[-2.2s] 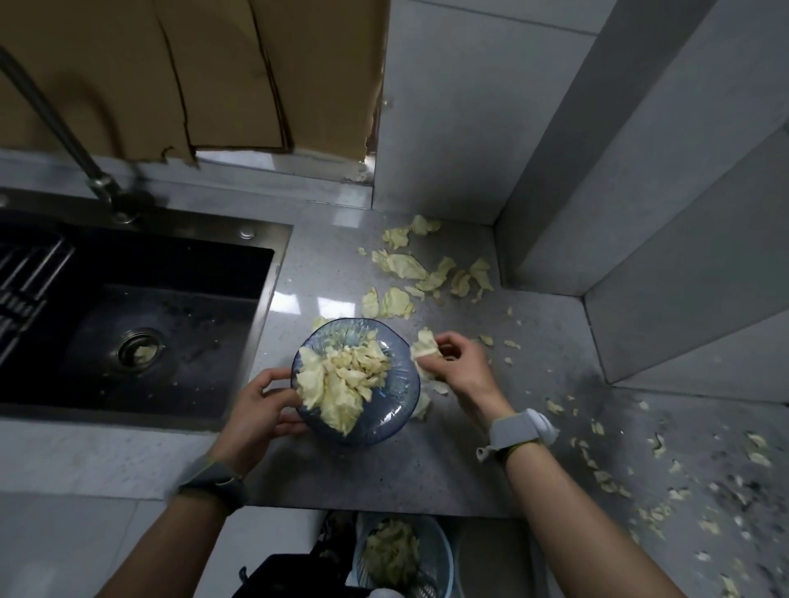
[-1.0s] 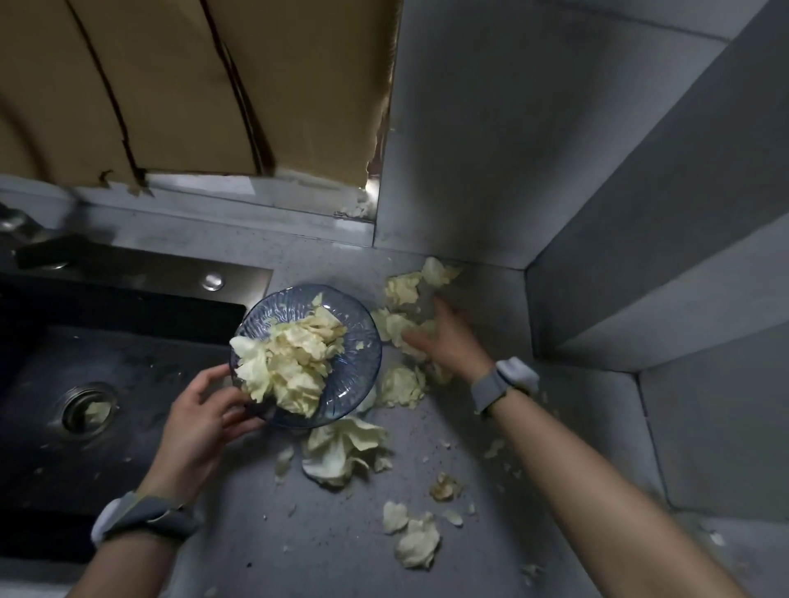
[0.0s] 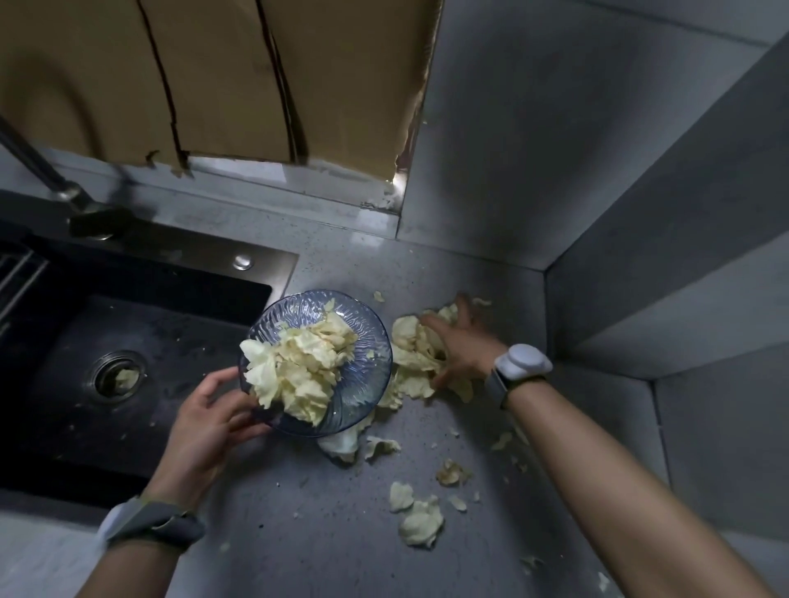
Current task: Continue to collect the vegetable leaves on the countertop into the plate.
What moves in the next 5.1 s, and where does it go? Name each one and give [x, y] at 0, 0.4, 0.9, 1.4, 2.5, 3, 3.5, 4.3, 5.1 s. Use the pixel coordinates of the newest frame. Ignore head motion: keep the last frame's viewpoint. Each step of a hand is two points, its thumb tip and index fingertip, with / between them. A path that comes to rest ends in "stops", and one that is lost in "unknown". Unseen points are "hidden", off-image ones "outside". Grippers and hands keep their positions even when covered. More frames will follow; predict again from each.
blue glass plate: [317, 364] [309, 395] [315, 439] [315, 444] [285, 389] [284, 377] [284, 376] [289, 404] [256, 461]
pile of cabbage leaves: [298, 365] [289, 400] [294, 441] [292, 452] [265, 402] [264, 388] [265, 386] [270, 412] [237, 467]
handful of large cabbage leaves: [422, 351] [414, 367] [404, 371] [344, 430] [316, 379] [317, 365] [315, 363] [323, 390] hidden
handful of cabbage leaves: hidden hidden hidden [379, 384] [391, 374] [370, 368] [401, 323] [369, 349] [288, 451]
left hand: [260, 401]/[254, 375] [245, 438]/[241, 407] [247, 486]/[246, 449] [249, 488]/[249, 451] [221, 438]/[217, 406] [221, 422]/[214, 391] [220, 419]/[216, 390] [223, 447]/[219, 416] [172, 503]/[179, 471]
right hand: [434, 389]/[419, 315] [430, 366]/[431, 338] [399, 387]/[396, 359] [330, 460]/[326, 398] [380, 366]/[425, 326] [349, 384]/[355, 353] [397, 345]/[397, 302] [349, 361]/[352, 313] [276, 441]/[290, 374]

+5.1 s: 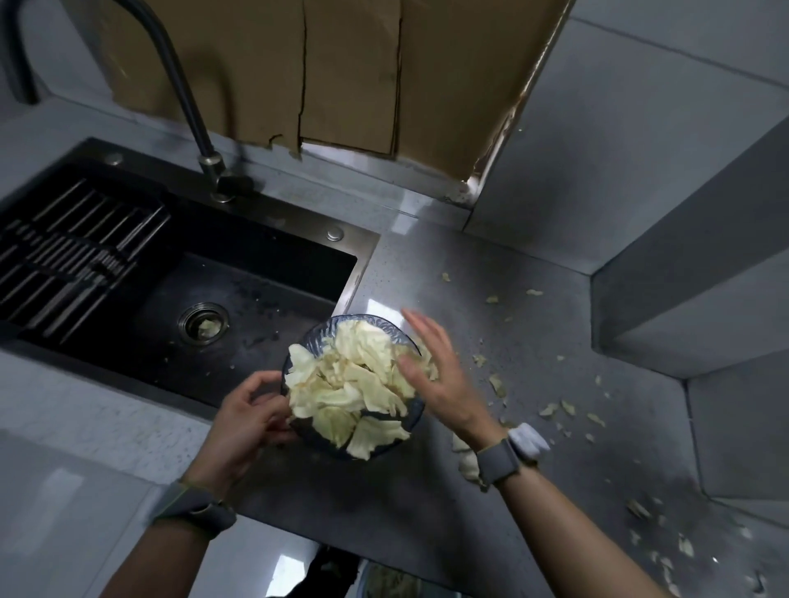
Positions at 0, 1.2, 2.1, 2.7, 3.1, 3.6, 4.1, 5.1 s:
blue glass plate: [354, 386] [330, 416] [359, 424] [353, 430] [366, 430] [364, 432] [357, 432] [431, 466]
pile of cabbage leaves: [339, 388] [324, 418] [354, 425] [349, 429] [363, 431] [361, 431] [353, 431] [415, 466]
handful of small cabbage leaves: [469, 465] [476, 435] [462, 450] [455, 429] [494, 435] [463, 448] [490, 432] [469, 424]
left hand: [289, 407]/[295, 384] [262, 443]/[270, 416] [294, 439]/[303, 417] [288, 447]/[297, 421] [303, 445]/[309, 417] [301, 446]/[307, 420] [294, 449]/[300, 422] [369, 458]/[377, 436]
right hand: [396, 356]/[403, 310] [463, 403]/[473, 396] [447, 449]/[454, 437] [442, 407]/[446, 401] [494, 408]/[497, 412] [447, 452]/[459, 444] [483, 418]/[493, 399] [445, 409]/[451, 406]

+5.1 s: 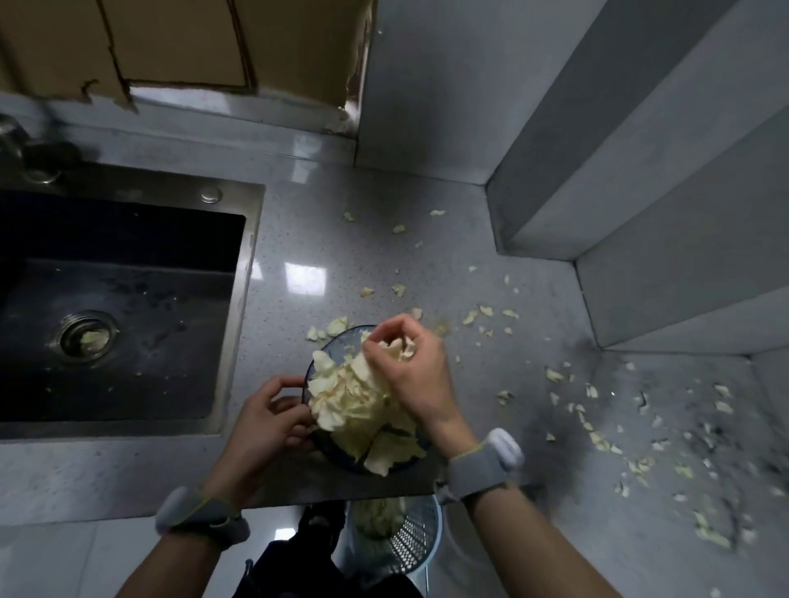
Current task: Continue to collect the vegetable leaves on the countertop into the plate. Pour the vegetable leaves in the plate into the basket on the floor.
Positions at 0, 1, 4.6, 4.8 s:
blue glass plate: [372, 399] outside [387, 563] [394, 585]
pile of cabbage leaves: [357, 404] [400, 564] [391, 516] [391, 516]
left hand: [310, 413]/[313, 390] outside/[345, 590] [375, 519]/[368, 510] [374, 537]/[367, 539]
right hand: [366, 342]/[372, 338] outside outside outside

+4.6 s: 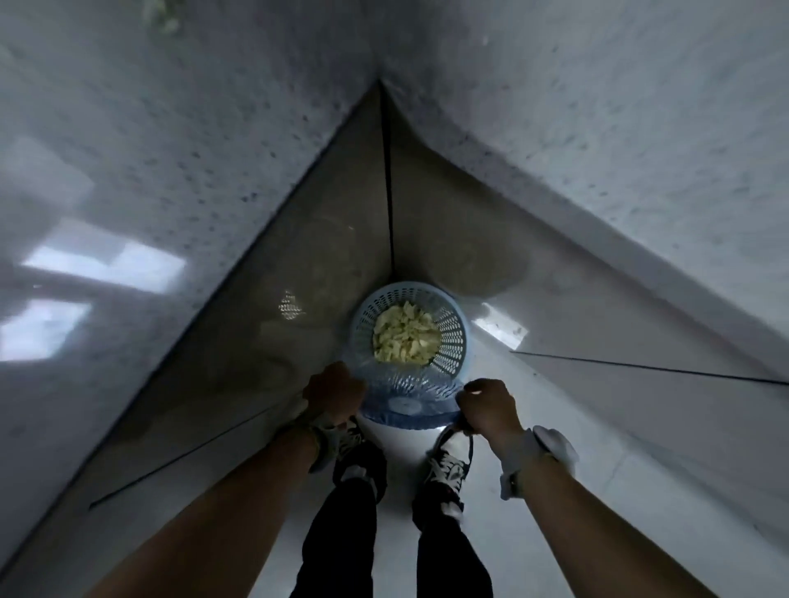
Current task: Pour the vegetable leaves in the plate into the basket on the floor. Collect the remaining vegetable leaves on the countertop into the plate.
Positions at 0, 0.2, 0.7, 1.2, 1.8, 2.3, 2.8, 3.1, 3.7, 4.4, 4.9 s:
blue glass plate: [408, 395] [412, 417] [387, 499] [239, 380] [526, 31] [529, 9] outside [423, 20] [124, 115] [51, 124] [119, 110]
handful of tiny cabbage scraps: outside outside outside outside outside outside outside outside outside outside [325, 9]
left hand: [355, 377]/[347, 376] [344, 406]/[343, 413] [241, 566]/[223, 532] outside [274, 103]/[299, 25] [375, 72]/[368, 41] [336, 69]/[330, 23] [266, 127]/[254, 74] outside outside outside
right hand: [461, 398]/[459, 400] [483, 425]/[479, 429] [545, 518]/[571, 534] [482, 426]/[537, 440] outside outside outside outside outside outside outside

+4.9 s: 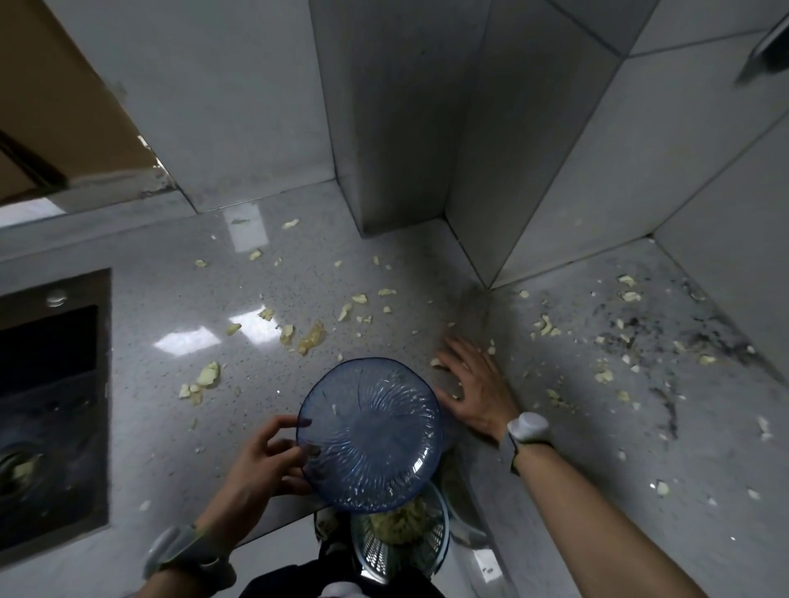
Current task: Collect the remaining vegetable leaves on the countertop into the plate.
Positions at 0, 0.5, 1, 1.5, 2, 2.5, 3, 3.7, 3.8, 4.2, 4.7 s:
blue glass plate: [370, 434] [368, 441] [373, 440] [362, 449] [340, 426] [234, 423] [191, 435] [172, 451] [170, 454] [146, 461] [128, 480]
handful of tiny cabbage scraps: [456, 367] [470, 341] [463, 365] [497, 334] [347, 378] [256, 410] [216, 419] [199, 436] [197, 439] [176, 446] [156, 463]
bunch of yellowish cabbage scraps: [308, 338] [308, 338] [308, 338] [308, 338] [308, 338] [308, 338] [291, 335] [269, 324] [265, 326] [238, 354] [226, 376]
left hand: [307, 450]/[311, 427] [300, 458]/[307, 435] [309, 459]/[312, 433] [296, 468]/[300, 446] [281, 450]/[280, 428] [176, 463]/[175, 440] [126, 487]/[125, 460] [108, 517]/[103, 486] [105, 521]/[102, 489] [88, 533]/[77, 504] [67, 561]/[55, 532]
right hand: [435, 385]/[441, 349] [466, 345]/[470, 334] [458, 371]/[463, 361] [492, 330]/[494, 334] [315, 383]/[320, 387] [328, 302]/[347, 288] [278, 346]/[304, 333] [252, 336]/[254, 300] [252, 338]/[250, 310] [220, 348]/[218, 346] [216, 371]/[216, 368]

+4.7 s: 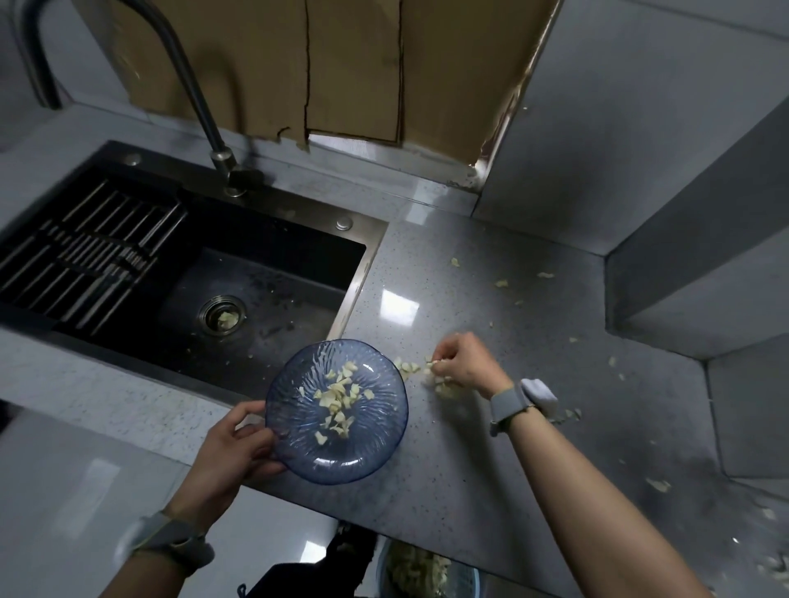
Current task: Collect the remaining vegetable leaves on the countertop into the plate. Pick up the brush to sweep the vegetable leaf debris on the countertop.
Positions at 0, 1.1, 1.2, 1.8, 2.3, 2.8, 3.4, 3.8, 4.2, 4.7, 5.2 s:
blue glass plate: [337, 411] [302, 438] [305, 437] [340, 431] [488, 446] [769, 583] outside outside outside outside outside
handful of tiny cabbage scraps: [338, 399] [303, 427] [305, 426] [341, 422] [488, 437] [772, 571] outside outside outside outside outside
bunch of yellowish cabbage scraps: [439, 377] [341, 436] [344, 436] [379, 436] [522, 469] outside outside outside outside outside outside
left hand: [274, 442]/[280, 413] [239, 483]/[243, 456] [241, 482]/[245, 454] [277, 463]/[281, 436] [417, 448]/[422, 425] [661, 534]/[670, 499] outside outside outside outside outside
right hand: [435, 368]/[436, 365] [392, 376]/[397, 356] [382, 387]/[386, 359] [435, 383]/[428, 381] [528, 410]/[521, 398] outside outside outside outside outside outside

